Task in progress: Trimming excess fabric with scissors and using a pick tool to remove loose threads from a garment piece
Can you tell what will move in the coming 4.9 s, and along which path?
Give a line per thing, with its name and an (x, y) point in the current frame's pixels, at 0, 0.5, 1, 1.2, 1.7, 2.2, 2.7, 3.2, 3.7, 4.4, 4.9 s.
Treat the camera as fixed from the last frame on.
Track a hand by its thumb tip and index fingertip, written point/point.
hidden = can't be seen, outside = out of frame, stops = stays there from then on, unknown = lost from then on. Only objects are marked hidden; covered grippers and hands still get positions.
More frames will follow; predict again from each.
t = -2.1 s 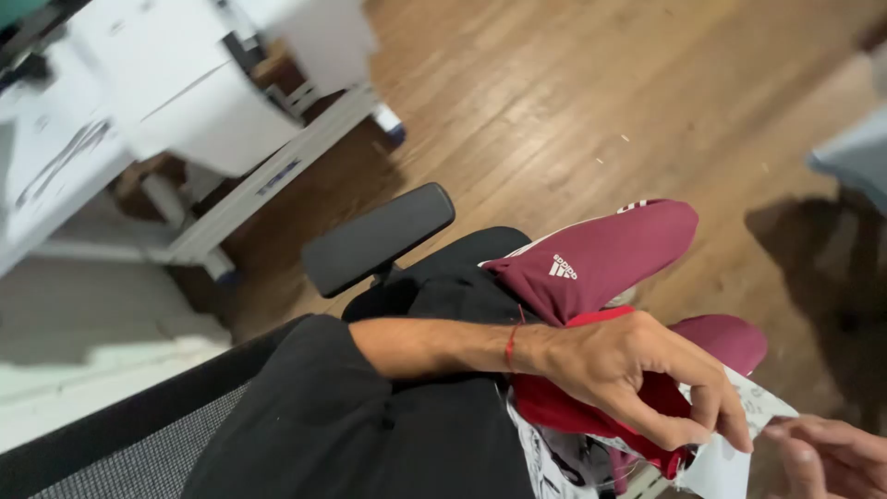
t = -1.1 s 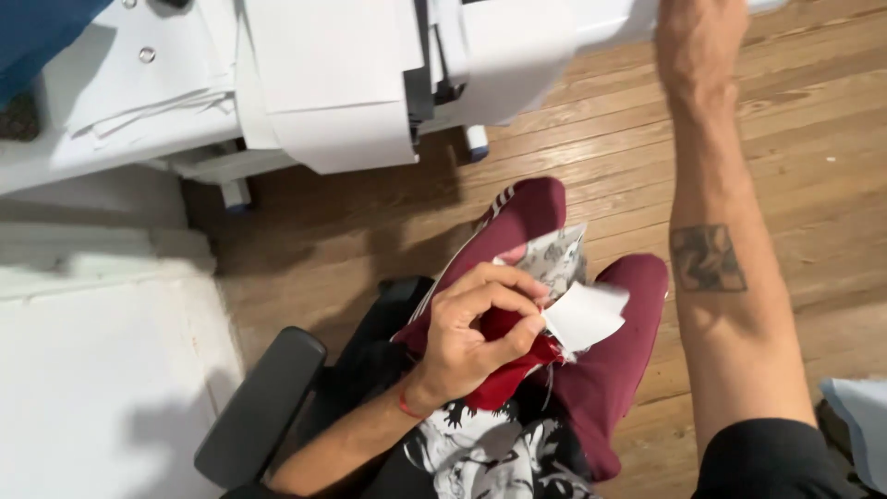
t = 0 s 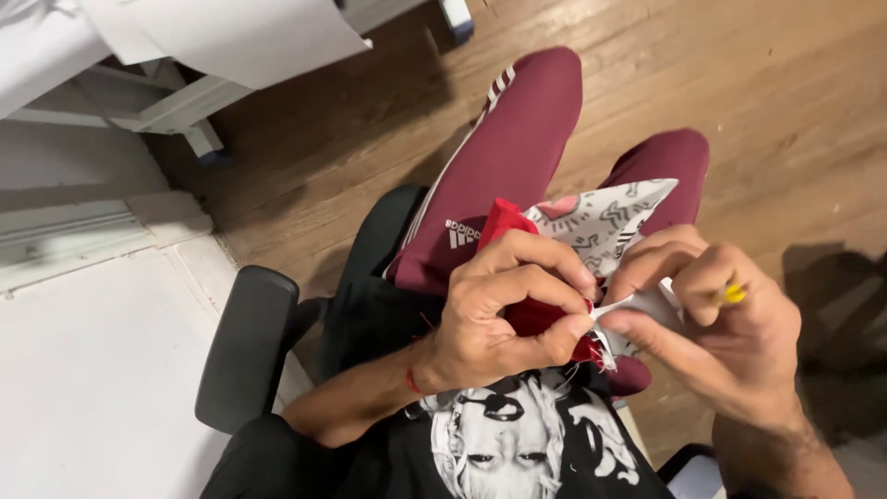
red and white patterned fabric piece: (593, 256) (629, 290) (660, 289) (655, 290) (644, 292) (640, 282) (639, 283) (633, 285) (631, 287) (632, 284) (636, 282)
yellow-handled seam ripper: (733, 294) (744, 304) (667, 420) (681, 418) (705, 360) (680, 409) (678, 412) (675, 410) (650, 403) (648, 393) (656, 387)
left hand: (589, 316)/(585, 314) (626, 354)/(618, 348) (645, 338)/(640, 335) (658, 345)/(650, 339) (655, 367)/(642, 367) (647, 334)/(636, 343) (647, 343)/(642, 347) (642, 345)/(638, 352) (637, 345)/(631, 349) (633, 342)/(628, 341) (637, 342)/(634, 340)
right hand: (610, 323)/(706, 323) (625, 347)/(705, 328) (650, 406)/(671, 413) (680, 402)/(680, 416) (718, 373)/(684, 374) (671, 402)/(675, 400) (666, 402)/(674, 404) (661, 406)/(667, 405) (644, 403)/(645, 392) (643, 395)/(643, 384) (659, 389)/(639, 385)

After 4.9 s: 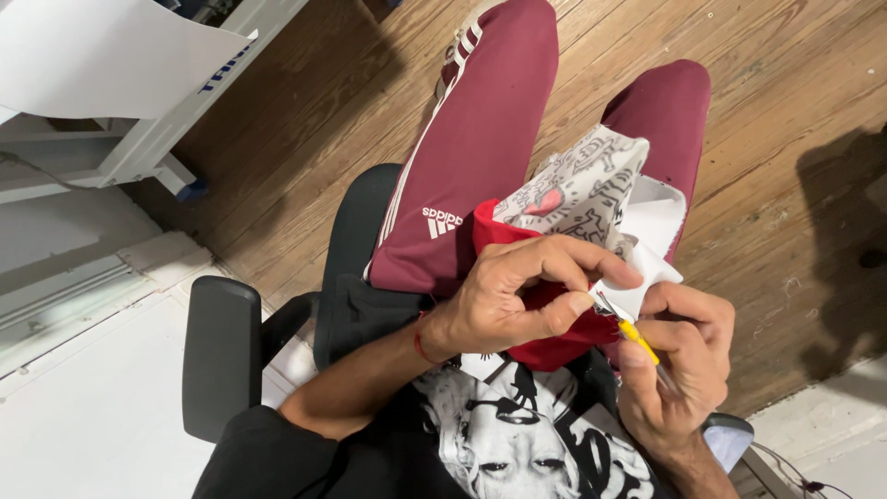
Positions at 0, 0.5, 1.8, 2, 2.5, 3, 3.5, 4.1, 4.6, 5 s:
yellow-handled seam ripper: (636, 340) (630, 347) (625, 345) (623, 342) (622, 337) (623, 328) (628, 325) (631, 326) (652, 321) (697, 325)
right hand: (636, 342)/(621, 340) (624, 352)/(628, 341) (622, 348)/(626, 338) (621, 347)/(625, 334) (618, 341)/(621, 331) (615, 332)/(620, 324) (624, 326)/(615, 326) (628, 323)/(620, 329) (654, 325)/(636, 328) (705, 329)/(666, 322)

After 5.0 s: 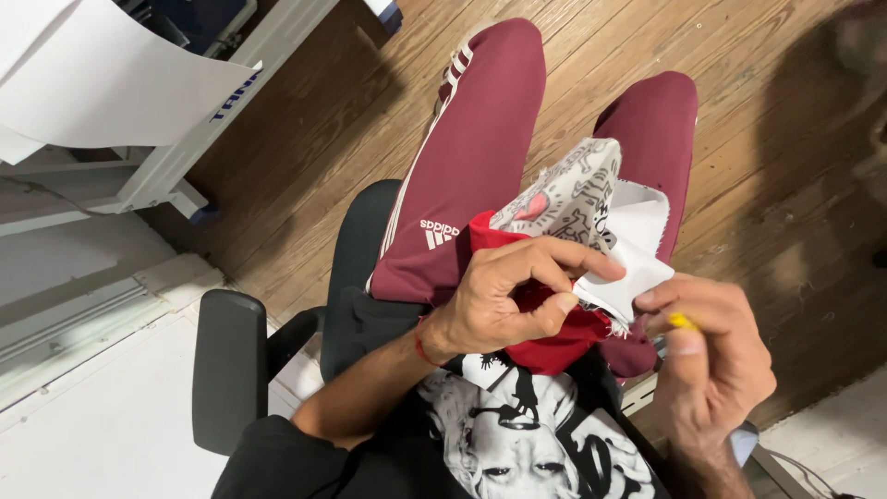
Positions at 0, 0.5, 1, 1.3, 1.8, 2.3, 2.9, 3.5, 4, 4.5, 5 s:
red and white patterned fabric piece: (577, 229) (580, 237) (578, 235) (581, 234) (596, 228) (594, 241) (599, 239) (613, 238) (619, 235) stops
yellow-handled seam ripper: (681, 322) (652, 357) (636, 336) (696, 309) (738, 298) (745, 298) (738, 262) (797, 311) (636, 355) (623, 343) (619, 330)
left hand: (573, 298)/(568, 299) (583, 314)/(572, 321) (581, 313)/(577, 313) (583, 310)/(574, 315) (606, 325)/(594, 337) (606, 312)/(575, 315) (602, 308)/(591, 308) (604, 310)/(594, 312) (597, 307)/(590, 303) (596, 302)/(588, 301) (600, 308)/(593, 304)
right hand: (687, 325)/(653, 321) (631, 340)/(640, 353) (631, 335)/(628, 336) (704, 323)/(667, 324) (630, 351)/(698, 314) (627, 312)/(702, 318) (621, 297)/(704, 291) (782, 329)/(768, 341) (624, 345)/(626, 361) (620, 349)/(615, 342) (628, 348)/(602, 354)

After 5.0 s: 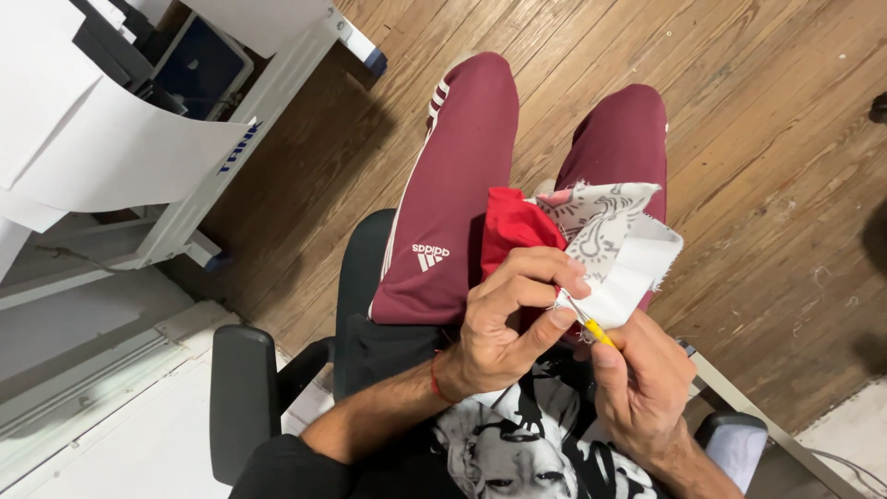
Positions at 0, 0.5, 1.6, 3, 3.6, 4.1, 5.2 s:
red and white patterned fabric piece: (579, 244) (582, 240) (585, 232) (536, 215) (555, 203) (557, 210) (560, 212)
yellow-handled seam ripper: (599, 333) (605, 325) (723, 274) (607, 292) (595, 316) (593, 309) (589, 302)
left hand: (567, 313)/(563, 310) (562, 298)/(563, 293) (578, 310)/(570, 312) (535, 290)/(539, 283) (540, 277)/(539, 271) (543, 278)/(540, 271) (546, 276)/(546, 270)
right hand: (606, 349)/(588, 358) (613, 342)/(590, 354) (616, 300)/(692, 299) (609, 288)/(606, 296) (609, 319)/(611, 338) (616, 316)/(595, 326) (616, 307)/(596, 345)

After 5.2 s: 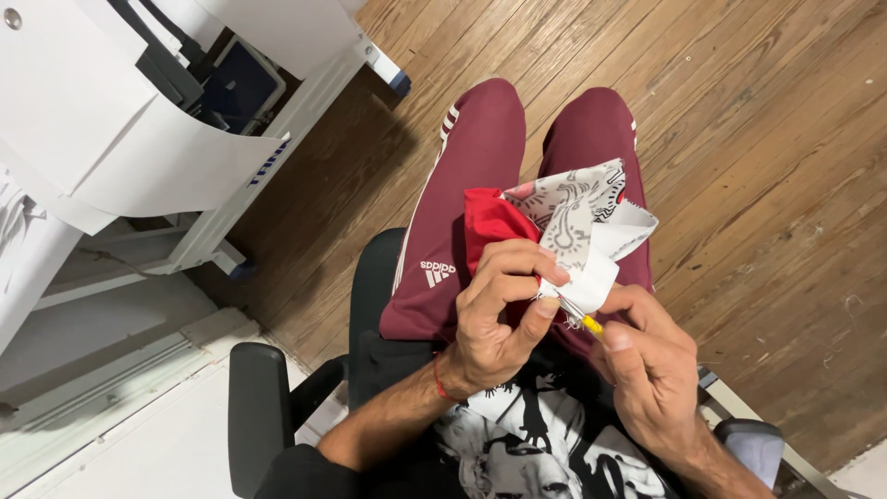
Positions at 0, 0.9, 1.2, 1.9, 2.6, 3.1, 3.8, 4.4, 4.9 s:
red and white patterned fabric piece: (565, 238) (565, 239) (566, 238) (570, 236) (571, 243) (548, 259) (557, 264) (564, 251) (567, 259)
yellow-handled seam ripper: (593, 326) (593, 330) (593, 330) (587, 318) (769, 300) (640, 298) (661, 293) (628, 238) (597, 364)
left hand: (549, 300)/(550, 294) (542, 298)/(543, 293) (542, 298)/(542, 294) (541, 290)/(541, 285) (546, 301)/(541, 296) (540, 337)/(517, 329) (545, 337)/(536, 324) (561, 341)/(548, 344) (539, 339)/(525, 339)
right hand: (619, 332)/(601, 369) (615, 333)/(606, 371) (617, 332)/(599, 364) (610, 322)/(584, 326) (748, 321)/(696, 306) (575, 323)/(603, 318) (596, 321)/(625, 321) (584, 294)/(567, 219) (592, 367)/(600, 368)

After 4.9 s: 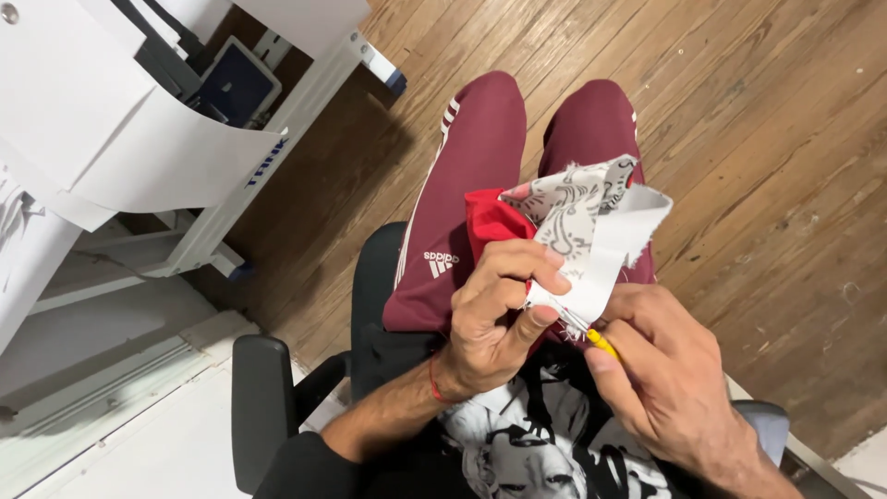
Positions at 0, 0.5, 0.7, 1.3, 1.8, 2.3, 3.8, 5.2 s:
red and white patterned fabric piece: (568, 238) (568, 239) (563, 237) (564, 236) (547, 203) (562, 220) (616, 224) (593, 221)
yellow-handled seam ripper: (601, 344) (624, 347) (633, 343) (614, 349) (672, 290) (738, 213) (742, 223) (666, 353)
left hand: (544, 316)/(529, 319) (547, 318)/(530, 319) (541, 308)/(530, 312) (546, 313)/(537, 311) (559, 306)/(548, 288) (646, 347)/(623, 264) (639, 342)/(636, 319) (610, 310)/(584, 312)
right hand: (596, 346)/(604, 349) (611, 350)/(627, 360) (632, 373)/(642, 374) (599, 339)/(607, 354) (624, 322)/(640, 314) (658, 280)/(712, 263) (651, 310)/(715, 277) (673, 351)/(657, 377)

